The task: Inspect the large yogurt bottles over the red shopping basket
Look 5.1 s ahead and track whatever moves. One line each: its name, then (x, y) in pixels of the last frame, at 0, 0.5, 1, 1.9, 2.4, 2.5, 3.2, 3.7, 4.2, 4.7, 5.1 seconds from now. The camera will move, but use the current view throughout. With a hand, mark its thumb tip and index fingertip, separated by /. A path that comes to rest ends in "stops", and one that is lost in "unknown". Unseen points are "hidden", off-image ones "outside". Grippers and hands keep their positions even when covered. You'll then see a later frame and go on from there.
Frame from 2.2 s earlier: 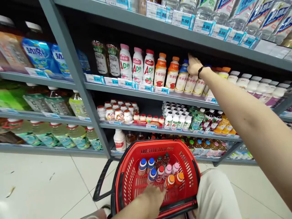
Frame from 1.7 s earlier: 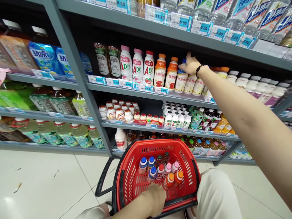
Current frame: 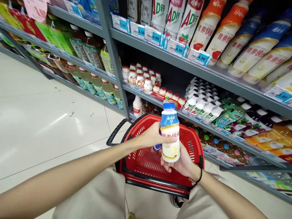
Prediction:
large yogurt bottle with blue cap: (170, 133) (170, 133) (165, 138) (165, 137) (164, 139) (163, 139) (162, 142) stops
left hand: (177, 142)/(175, 134) (174, 129)/(169, 124) (169, 129)/(170, 124) (169, 130)/(169, 121) (167, 132)/(168, 124) (166, 126)/(167, 125) (165, 122)/(167, 129) (165, 124)/(167, 130) stops
right hand: (173, 139)/(160, 154) (179, 138)/(163, 145) (172, 148)/(164, 148) (163, 160)/(164, 145) (162, 168)/(164, 143) (162, 168)/(164, 141) (161, 171)/(162, 146) (161, 170)/(162, 147) (161, 170)/(162, 149) (159, 172)/(162, 146) (161, 170)/(163, 149)

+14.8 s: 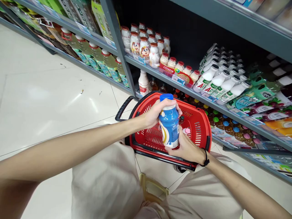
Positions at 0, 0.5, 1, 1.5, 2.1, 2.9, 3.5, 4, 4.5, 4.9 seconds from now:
large yogurt bottle with blue cap: (169, 122) (169, 122) (169, 122) (169, 122) (169, 121) (169, 122) (169, 122) (175, 112) (181, 114) (172, 132)
left hand: (177, 102)/(178, 110) (177, 102)/(178, 110) (176, 102)/(177, 110) (176, 102)/(178, 110) (176, 102)/(178, 110) (176, 102)/(178, 110) (177, 100)/(177, 109) (170, 87)/(172, 95) (172, 91)/(164, 99) (161, 130)/(157, 124)
right hand: (167, 148)/(170, 128) (166, 148)/(170, 129) (166, 148)/(170, 128) (166, 148)/(170, 127) (166, 148)/(170, 129) (166, 148)/(170, 129) (166, 148)/(169, 128) (186, 128)/(176, 128) (188, 119)/(178, 131) (185, 143)/(186, 140)

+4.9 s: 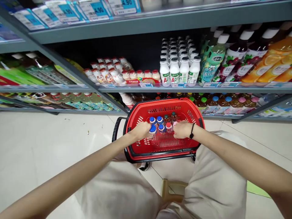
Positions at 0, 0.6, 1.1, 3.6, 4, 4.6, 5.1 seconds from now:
large yogurt bottle with blue cap: (151, 132) (153, 122) (152, 121) (141, 124) (141, 124) hidden hidden
large yogurt bottle with blue cap: hidden outside outside hidden (177, 124) (166, 130) (156, 126)
left hand: (152, 133)/(147, 129) (155, 131)/(154, 128) (155, 128)/(153, 125) unknown

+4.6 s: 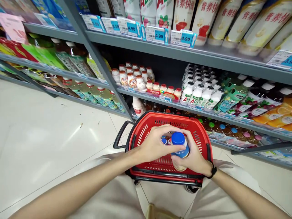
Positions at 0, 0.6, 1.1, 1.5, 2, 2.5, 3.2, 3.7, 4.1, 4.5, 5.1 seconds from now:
large yogurt bottle with blue cap: (180, 151) (171, 143) (167, 142) (167, 142) (170, 137) (171, 137) (171, 134) (172, 134) (167, 130) (165, 129) (175, 135)
left hand: (185, 149)/(183, 134) (162, 118)/(165, 110) (158, 115)/(166, 118) (156, 118)/(166, 116) (159, 112)/(163, 108) (159, 112)/(163, 108) (157, 109)/(159, 116) (160, 112)/(161, 118) (157, 107)/(159, 112) (155, 105)/(157, 110) (167, 122)/(169, 114)
right hand: (172, 156)/(176, 133) (176, 142)/(161, 156) (161, 154)/(161, 144) (164, 151)/(163, 142) (175, 139)/(163, 145) (174, 138)/(164, 145) (178, 135)/(161, 149) (178, 139)/(162, 146) (175, 144)/(164, 141) (172, 139)/(164, 137) (178, 135)/(170, 138)

